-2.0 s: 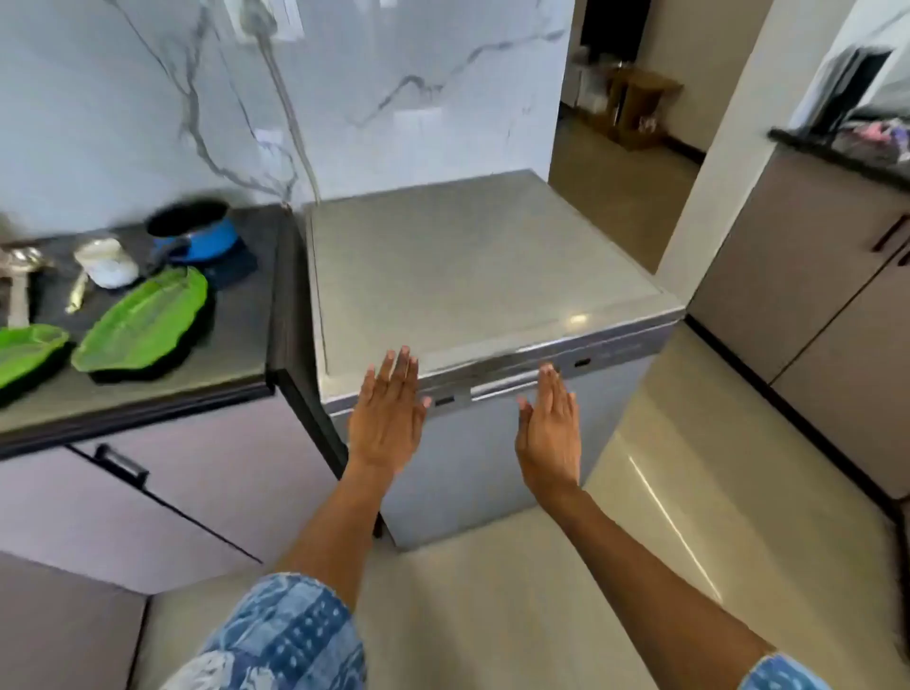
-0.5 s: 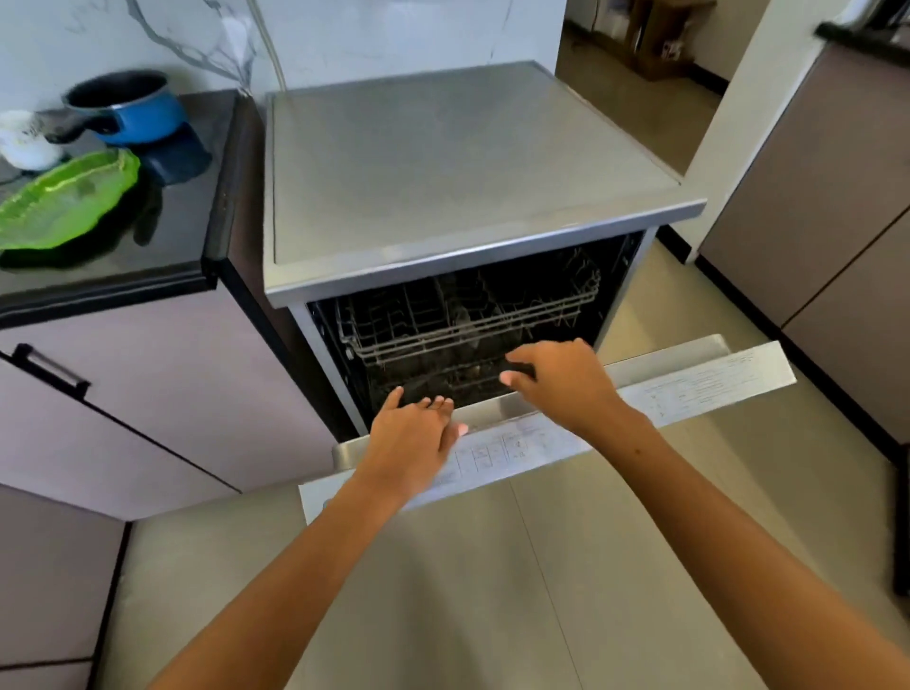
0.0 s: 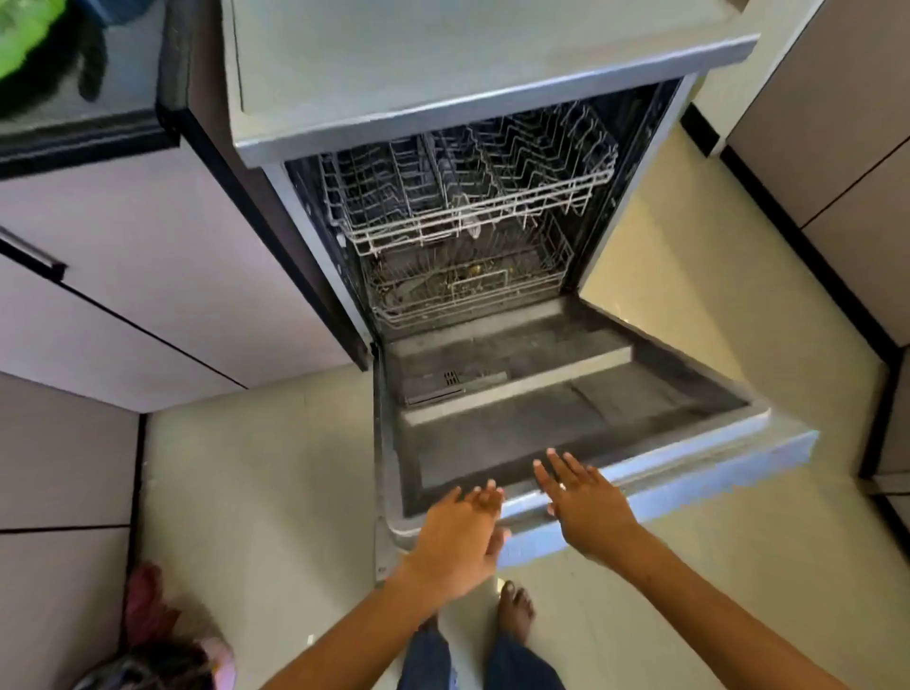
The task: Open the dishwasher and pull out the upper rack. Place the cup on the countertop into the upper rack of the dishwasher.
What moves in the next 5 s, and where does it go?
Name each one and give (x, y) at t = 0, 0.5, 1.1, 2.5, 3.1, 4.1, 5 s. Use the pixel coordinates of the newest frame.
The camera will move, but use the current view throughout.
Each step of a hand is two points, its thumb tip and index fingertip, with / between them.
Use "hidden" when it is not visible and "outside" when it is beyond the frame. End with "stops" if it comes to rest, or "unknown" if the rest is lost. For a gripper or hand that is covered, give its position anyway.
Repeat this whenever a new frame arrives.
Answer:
silver dishwasher door: (547, 420) (533, 454) (523, 465) stops
upper wire dishwasher rack: (466, 178) (466, 178) (466, 178) (475, 216) (507, 274) (521, 304) (528, 336)
left hand: (506, 520)/(502, 476) (518, 616)/(512, 569) (483, 495)/(477, 471) (419, 289)/(421, 260) (431, 469)/(465, 424) (470, 491)/(487, 455) outside
right hand: (545, 522)/(541, 464) (569, 655)/(550, 578) (549, 526)/(534, 493) (453, 259)/(450, 255) (504, 412)/(500, 406) (529, 460)/(515, 444) outside

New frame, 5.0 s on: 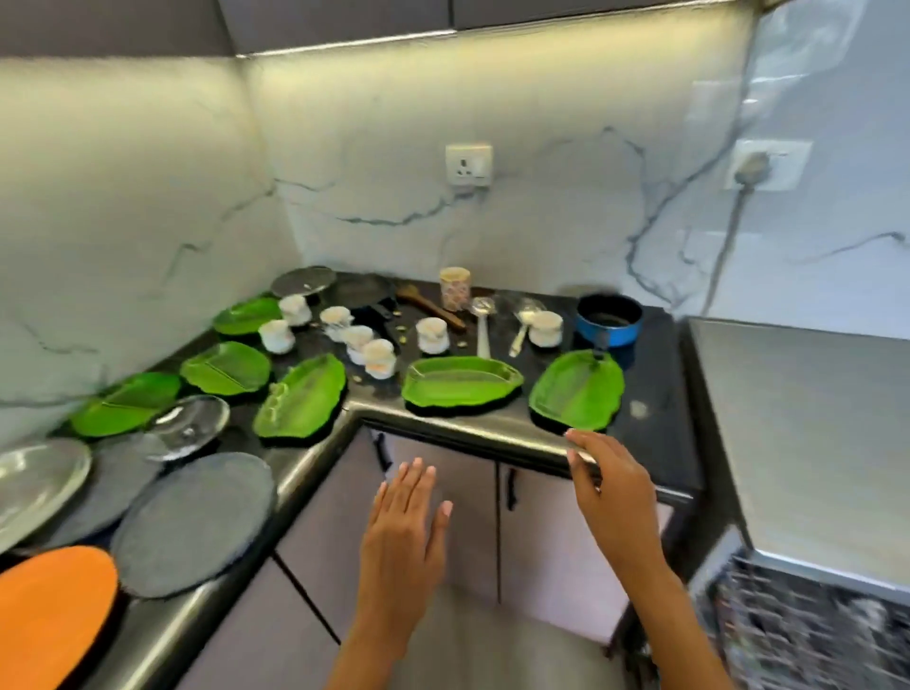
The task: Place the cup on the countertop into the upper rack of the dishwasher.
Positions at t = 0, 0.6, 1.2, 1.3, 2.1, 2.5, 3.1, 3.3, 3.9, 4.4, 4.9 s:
white cup with orange pattern: (380, 359) (380, 359) (401, 324) (424, 318) outside (832, 661) (761, 603) (752, 596) (749, 586) stops
left hand: (445, 499)/(435, 473) (374, 382)/(380, 343) (395, 350)/(414, 311) (420, 341)/(438, 301) outside/(845, 657) (767, 686)/(785, 659) (757, 677)/(787, 658) (756, 677)/(786, 658) (755, 675)/(784, 659) (726, 640)/(737, 632) (473, 412)/(475, 404)
right hand: (574, 456)/(567, 437) (436, 342)/(430, 334) (445, 327)/(444, 325) (456, 333)/(459, 327) outside (812, 676)/(858, 658) (760, 616)/(769, 576) (754, 607)/(754, 570) (780, 636)/(749, 580) (794, 649)/(793, 624) (536, 377)/(534, 366)

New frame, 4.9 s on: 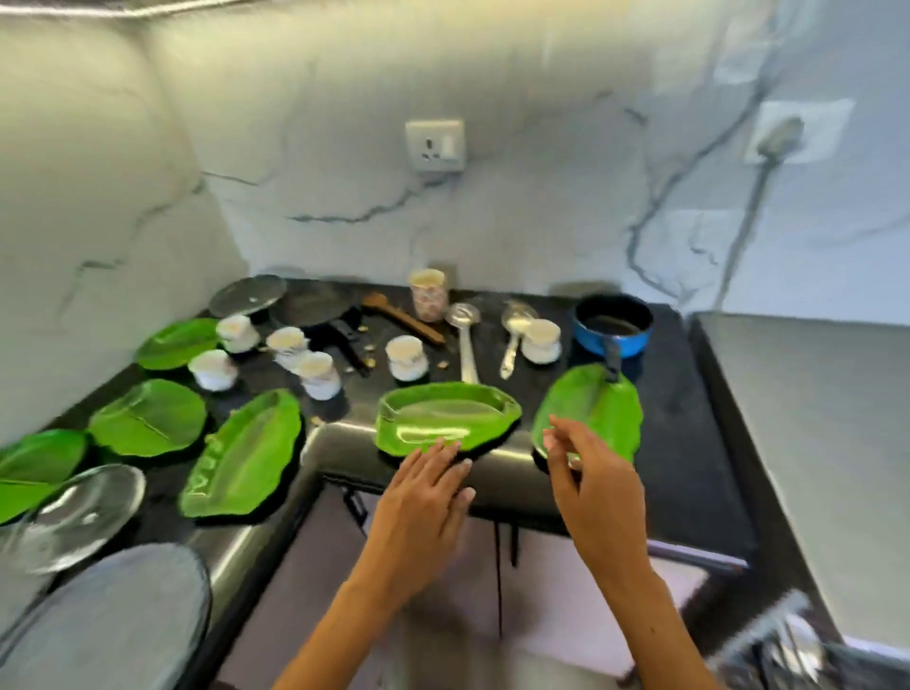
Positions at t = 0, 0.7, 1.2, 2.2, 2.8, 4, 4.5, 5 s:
white cup with dark sprig pattern: (407, 357) (415, 354) (560, 371) outside outside stops
left hand: (467, 487)/(468, 468) (420, 355)/(419, 326) (567, 369)/(580, 328) outside outside outside (463, 485)/(468, 469) (318, 388)/(319, 360)
right hand: (551, 440)/(546, 421) (445, 357)/(442, 348) (545, 400)/(586, 360) outside outside outside (575, 469)/(572, 460) (392, 344)/(387, 339)

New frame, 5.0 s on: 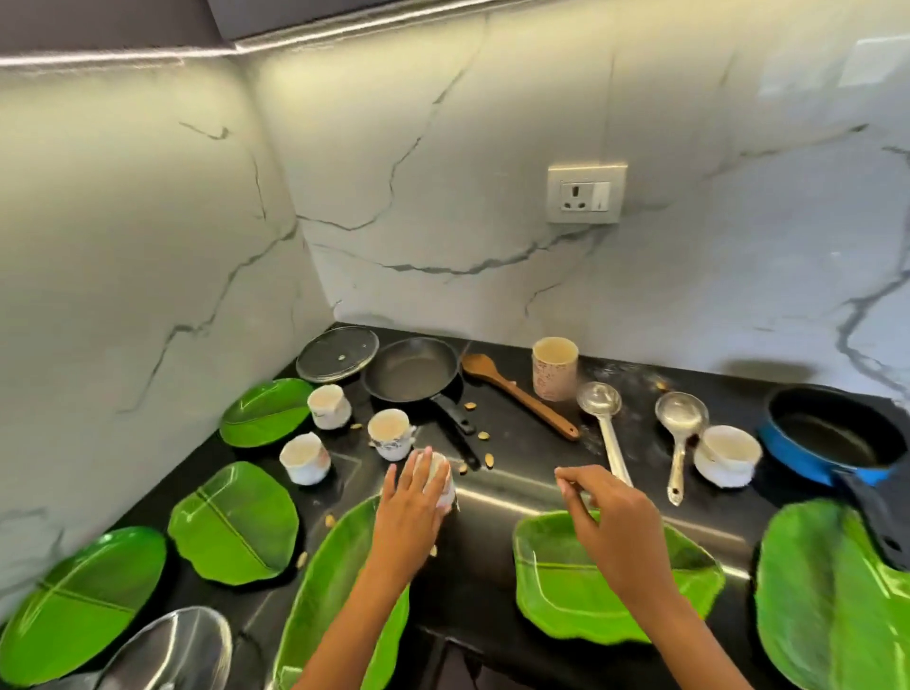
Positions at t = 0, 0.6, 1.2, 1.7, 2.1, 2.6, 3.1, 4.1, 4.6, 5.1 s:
white cup with colourful flowers: (439, 481) (477, 484) outside outside outside outside outside stops
white cup with dark floral pattern: (391, 434) (391, 434) (391, 434) (391, 434) (391, 434) (391, 434) (391, 434) (391, 434) (391, 434) (458, 434)
left hand: (444, 517)/(442, 474) (482, 501)/(484, 454) outside outside outside outside outside (443, 525)/(439, 496) (403, 460)/(397, 425) (460, 476)/(460, 428)
right hand: (563, 489)/(558, 482) (585, 512)/(577, 507) outside outside outside outside outside (542, 498)/(540, 485) (479, 451)/(475, 447) (539, 486)/(536, 479)

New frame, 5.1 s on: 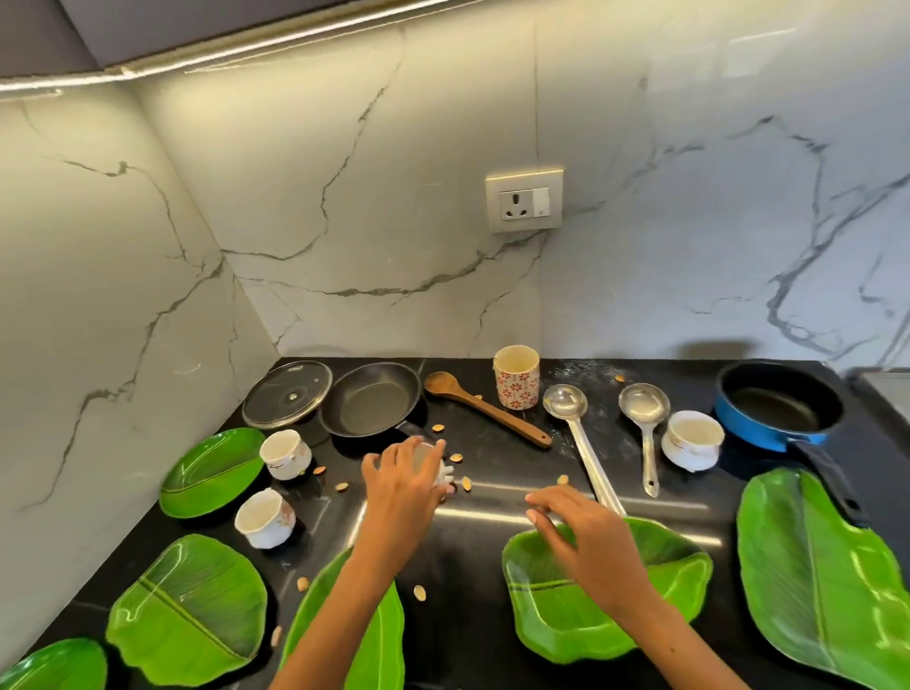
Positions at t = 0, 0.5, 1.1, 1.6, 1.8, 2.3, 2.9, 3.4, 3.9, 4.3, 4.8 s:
white cup with dark floral pattern: (434, 468) outside outside outside outside outside outside outside stops
white cup with pink flowers: (264, 518) (264, 518) (264, 518) (264, 518) (264, 518) (264, 518) (264, 518) (264, 518) (264, 518) (264, 518) (348, 480)
left hand: (442, 512)/(435, 461) outside outside outside outside outside outside outside (324, 567)/(321, 545) (276, 512)/(256, 473) (356, 496)/(329, 449)
right hand: (528, 515)/(524, 506) outside outside outside outside outside outside outside (396, 477)/(397, 482) (346, 486)/(348, 491) (416, 487)/(413, 489)

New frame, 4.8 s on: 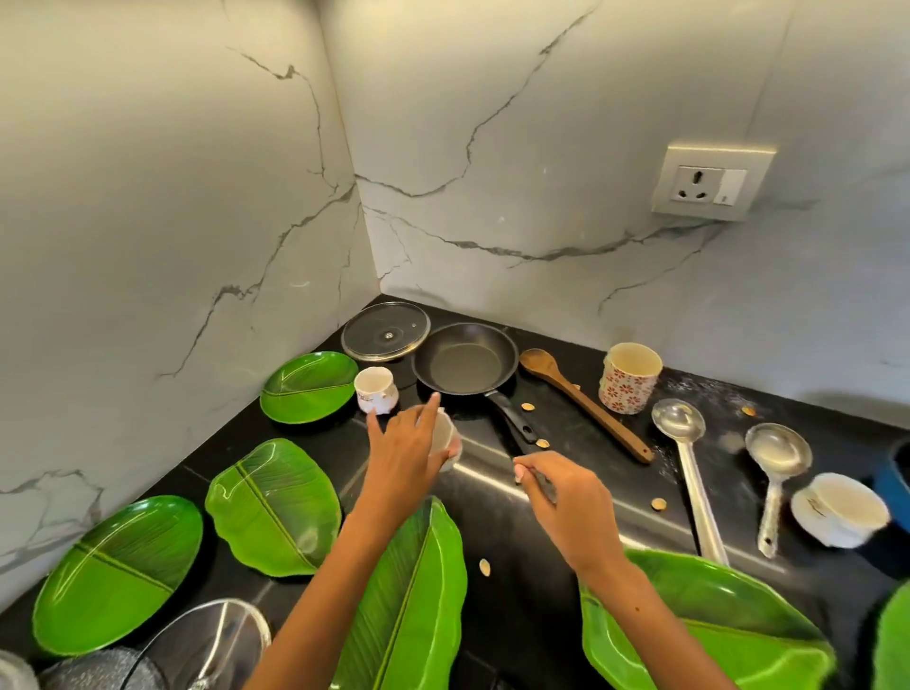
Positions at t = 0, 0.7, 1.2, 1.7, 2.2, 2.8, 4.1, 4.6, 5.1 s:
white cup with pink flowers: (441, 437) outside hidden outside outside outside hidden hidden hidden

